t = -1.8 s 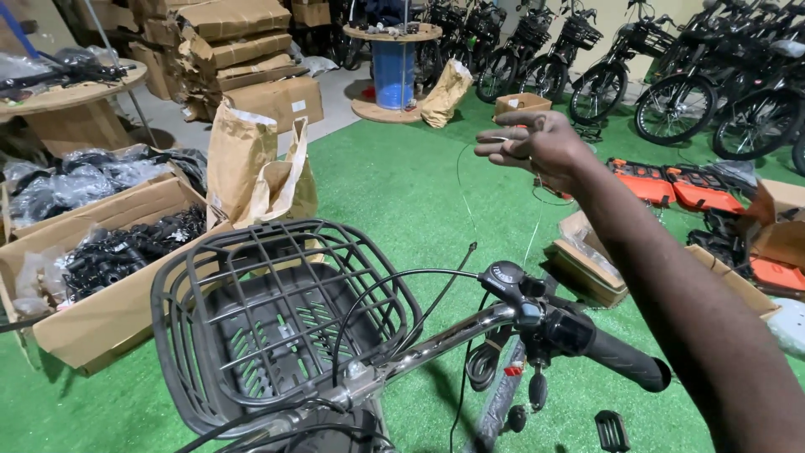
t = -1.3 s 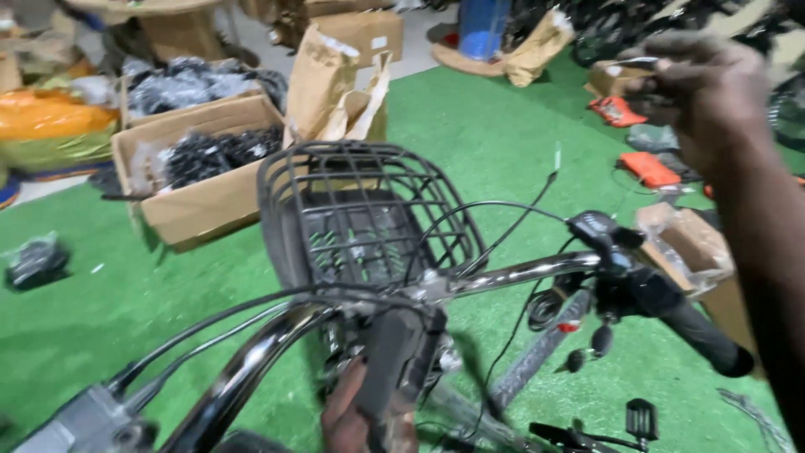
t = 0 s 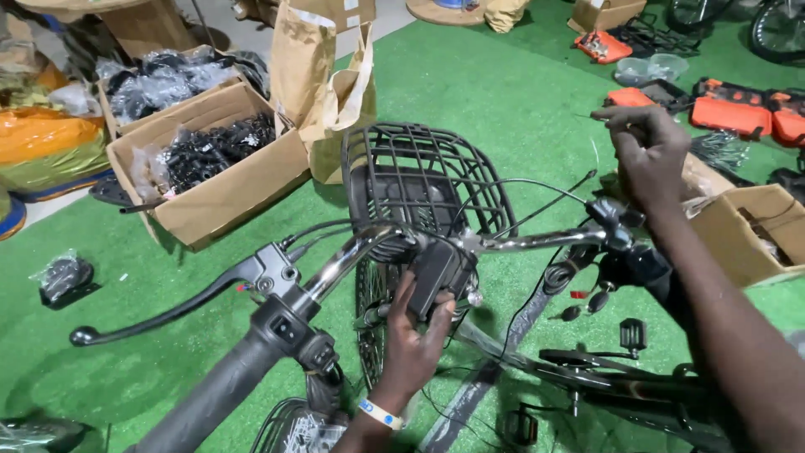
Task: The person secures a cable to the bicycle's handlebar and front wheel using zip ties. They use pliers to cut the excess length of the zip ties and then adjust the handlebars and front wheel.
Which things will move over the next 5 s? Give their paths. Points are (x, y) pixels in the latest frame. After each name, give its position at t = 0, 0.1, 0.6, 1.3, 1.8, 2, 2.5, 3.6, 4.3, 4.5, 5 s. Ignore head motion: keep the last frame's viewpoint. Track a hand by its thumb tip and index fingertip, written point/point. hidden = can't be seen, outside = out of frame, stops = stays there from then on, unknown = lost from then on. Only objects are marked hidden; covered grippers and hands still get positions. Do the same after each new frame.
black bicycle with front basket: (459, 283) (460, 283) (487, 298) stops
brake cable with bare wire end: (566, 195) (566, 195) (566, 195) (660, 98) (671, 104) (659, 121) (668, 139) (669, 147) (670, 148) (664, 152) (648, 160)
left hand: (447, 307)/(417, 266) (452, 308)/(429, 272) (638, 169)/(621, 162) (629, 120)/(631, 118) (641, 135)/(650, 129) (610, 160)/(622, 152) (616, 174)/(628, 167) (620, 179)/(633, 169) (619, 177)/(630, 170) (621, 179)/(628, 172) (615, 186)/(620, 182)
right hand: (620, 129)/(613, 130) (631, 131)/(625, 119) (692, 63)/(695, 48) (762, 13)/outside (678, 122)/(664, 124) (703, 129)/(695, 124) (715, 140)/(714, 143) (680, 158)/(683, 160) (701, 157)/(706, 160) (690, 160)/(692, 165) (655, 174)/(659, 177)

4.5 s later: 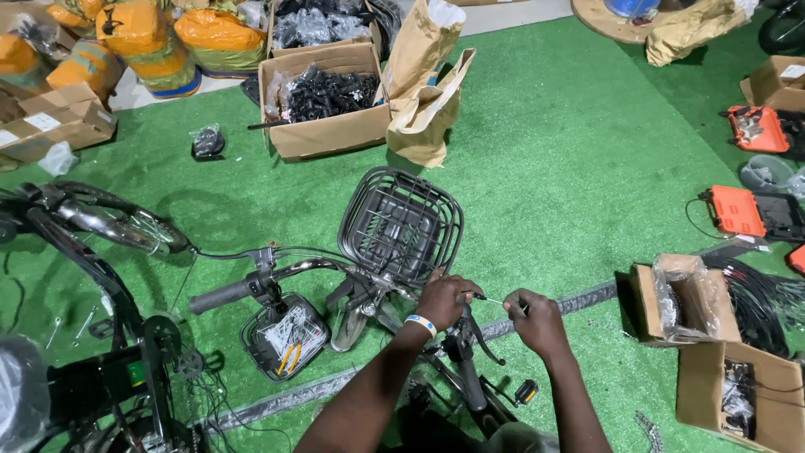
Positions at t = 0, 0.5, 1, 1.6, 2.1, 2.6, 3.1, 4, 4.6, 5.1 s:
black bicycle with front basket: (387, 308) (387, 308) (387, 308) (387, 308) (387, 308) (387, 308) (402, 321) stops
brake cable with bare wire end: (481, 297) (476, 296) (478, 294) (477, 281) (484, 297) (475, 276) (472, 273) (471, 276) (469, 272) (465, 271)
left hand: (471, 295)/(481, 293) (471, 296)/(479, 295) (470, 292)/(478, 291) (468, 280)/(474, 273) (473, 295)/(479, 298) (467, 274)/(474, 277) (466, 277)/(470, 280) (452, 280)/(469, 278) (440, 276)/(453, 275) (433, 279)/(445, 276)
right hand: (509, 308)/(507, 311) (488, 303)/(488, 307) (491, 303)/(490, 306) (495, 286)/(491, 285) (509, 309)/(503, 305) (489, 300)/(486, 315) (476, 298)/(473, 293) (480, 302)/(476, 299) (476, 309)/(473, 302) (473, 303)/(471, 300)

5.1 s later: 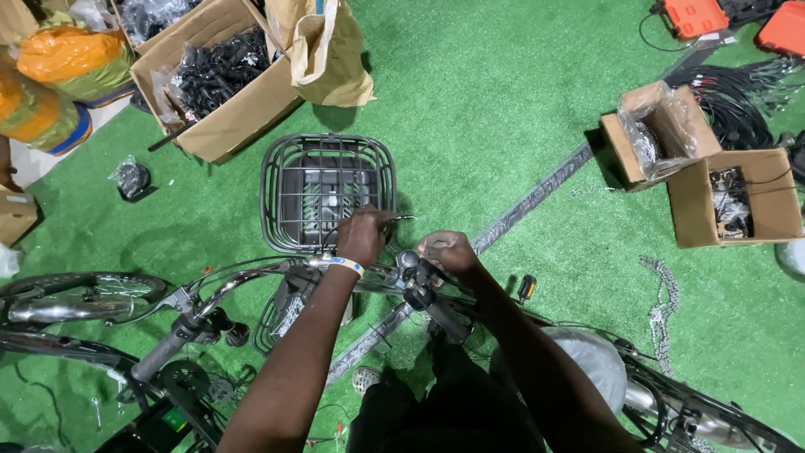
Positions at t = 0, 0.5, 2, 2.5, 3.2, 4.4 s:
brake cable with bare wire end: (402, 218) (407, 218) (410, 222) (389, 216) (411, 255) (387, 243)
left hand: (376, 238)/(387, 229) (375, 233)/(395, 225) (404, 230)/(417, 222) (379, 216)/(392, 213) (404, 257)/(411, 256) (391, 238)/(405, 248)
right hand: (419, 248)/(417, 246) (416, 246)/(416, 245) (424, 258)/(425, 258) (427, 253)/(428, 258) (423, 263)/(420, 261) (418, 254)/(417, 259)

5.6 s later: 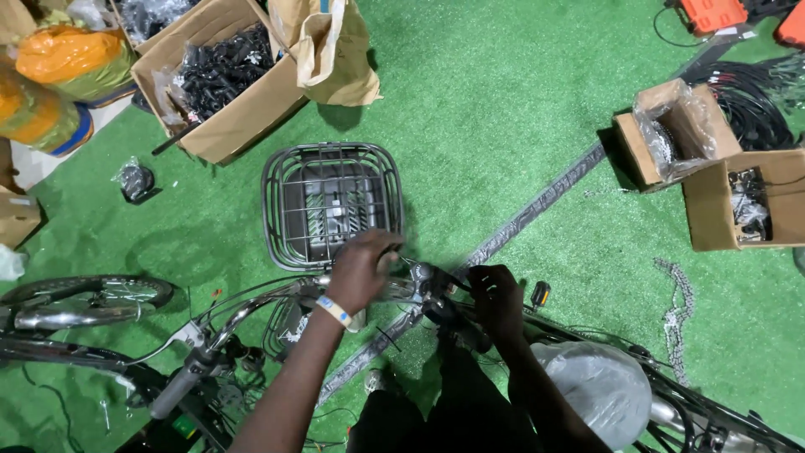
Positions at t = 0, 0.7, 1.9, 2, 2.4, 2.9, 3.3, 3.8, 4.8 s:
black bicycle with front basket: (384, 299) (334, 359) (339, 323) (338, 321) (332, 323) (321, 345) (340, 322) (378, 274) (372, 276)
brake cable with bare wire end: (400, 258) (384, 298) (357, 247) (357, 246) (392, 258) (398, 277) (406, 250) (406, 250) hidden
long black brake cable: hidden hidden (313, 335) (314, 329) (315, 355) (302, 393) (307, 380) (321, 312) (333, 251)
left hand: (398, 256)/(404, 245) (220, 373)/(198, 340) (325, 362)/(321, 347) (331, 354)/(326, 341) (330, 370)/(331, 354) (310, 404)/(311, 390) (318, 385)/(319, 377) (330, 318)/(325, 303) (332, 272)/(330, 265)
right hand: (473, 269)/(475, 275) (387, 349)/(426, 306) (363, 263)/(369, 248) (360, 267)/(367, 249) (331, 264)/(337, 264) (343, 290)/(316, 270) (346, 314)/(364, 300) (388, 286)/(386, 286) (385, 291)/(384, 287)

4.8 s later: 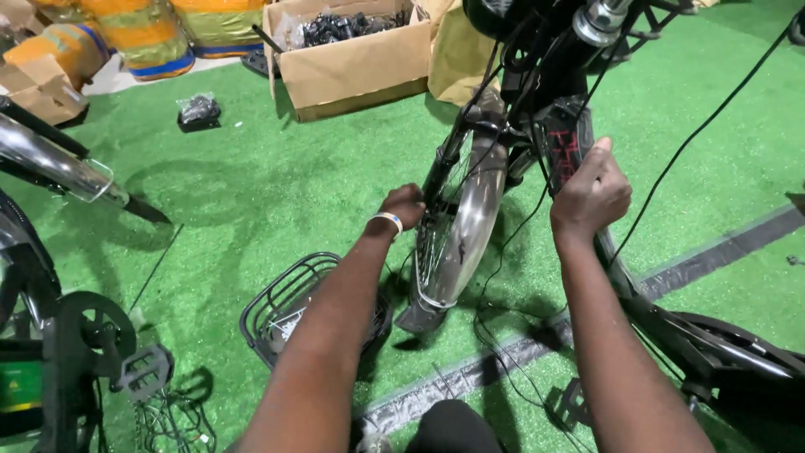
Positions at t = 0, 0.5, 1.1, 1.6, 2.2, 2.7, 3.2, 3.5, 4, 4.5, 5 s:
black bicycle with front basket: (560, 138) (564, 144) (557, 156) (559, 149) (564, 145) (558, 149) (552, 142) stops
long black brake cable: (440, 170) (447, 165) (411, 205) (422, 211) (431, 180) (445, 151) (439, 136) (448, 127) (454, 130) (449, 138) (450, 139)
left hand: (423, 204)/(420, 198) (422, 192)/(421, 185) (391, 218)/(402, 220) (415, 232)/(418, 228) (407, 208)/(413, 212) (426, 196)/(425, 192) (421, 200)/(424, 194) (426, 183)/(419, 179) (427, 187)/(424, 181) (410, 191)/(413, 188) (421, 212)/(425, 203)
right hand: (604, 146)/(575, 171) (610, 151)/(581, 184) (597, 159)/(576, 184) (597, 161)/(576, 179) (599, 164)/(579, 192) (593, 162)/(573, 187) (398, 207)/(428, 178) (427, 215)/(447, 212) (425, 232)/(423, 225) (417, 201)/(408, 195) (408, 178)/(406, 175)

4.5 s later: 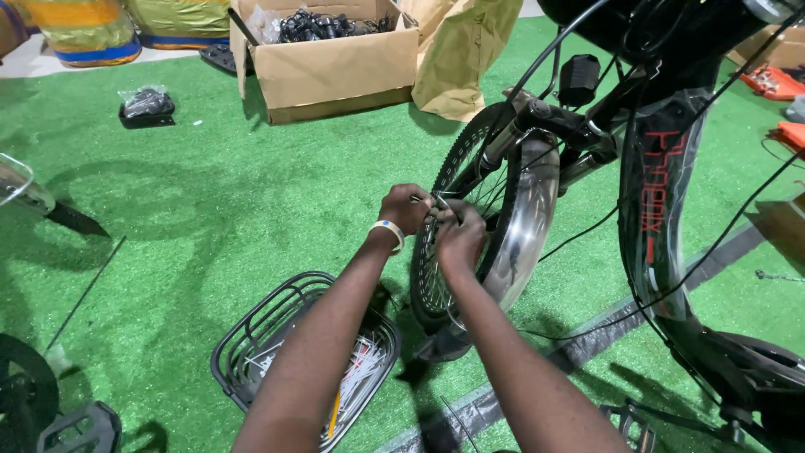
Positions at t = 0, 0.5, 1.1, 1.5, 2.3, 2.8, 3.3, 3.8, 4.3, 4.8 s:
long black brake cable: (484, 145) (487, 147) (475, 132) (478, 136) (492, 138) (487, 140) (473, 132) (469, 119) (468, 124) (461, 116)
left hand: (430, 204)/(433, 201) (444, 228)/(448, 219) (450, 212)/(445, 216) (451, 205)/(452, 217) (439, 233)/(446, 232) (403, 272)/(401, 276) (446, 203)/(442, 196) (437, 214)/(454, 206) (469, 207)/(465, 212) (446, 214)/(449, 213)
right hand: (451, 215)/(439, 208) (441, 189)/(436, 186) (432, 192)/(433, 175) (445, 201)/(439, 191) (462, 210)/(454, 210) (446, 216)/(462, 216) (453, 167)/(469, 171) (473, 165)/(480, 172) (472, 159)/(478, 171) (463, 159)/(468, 157)

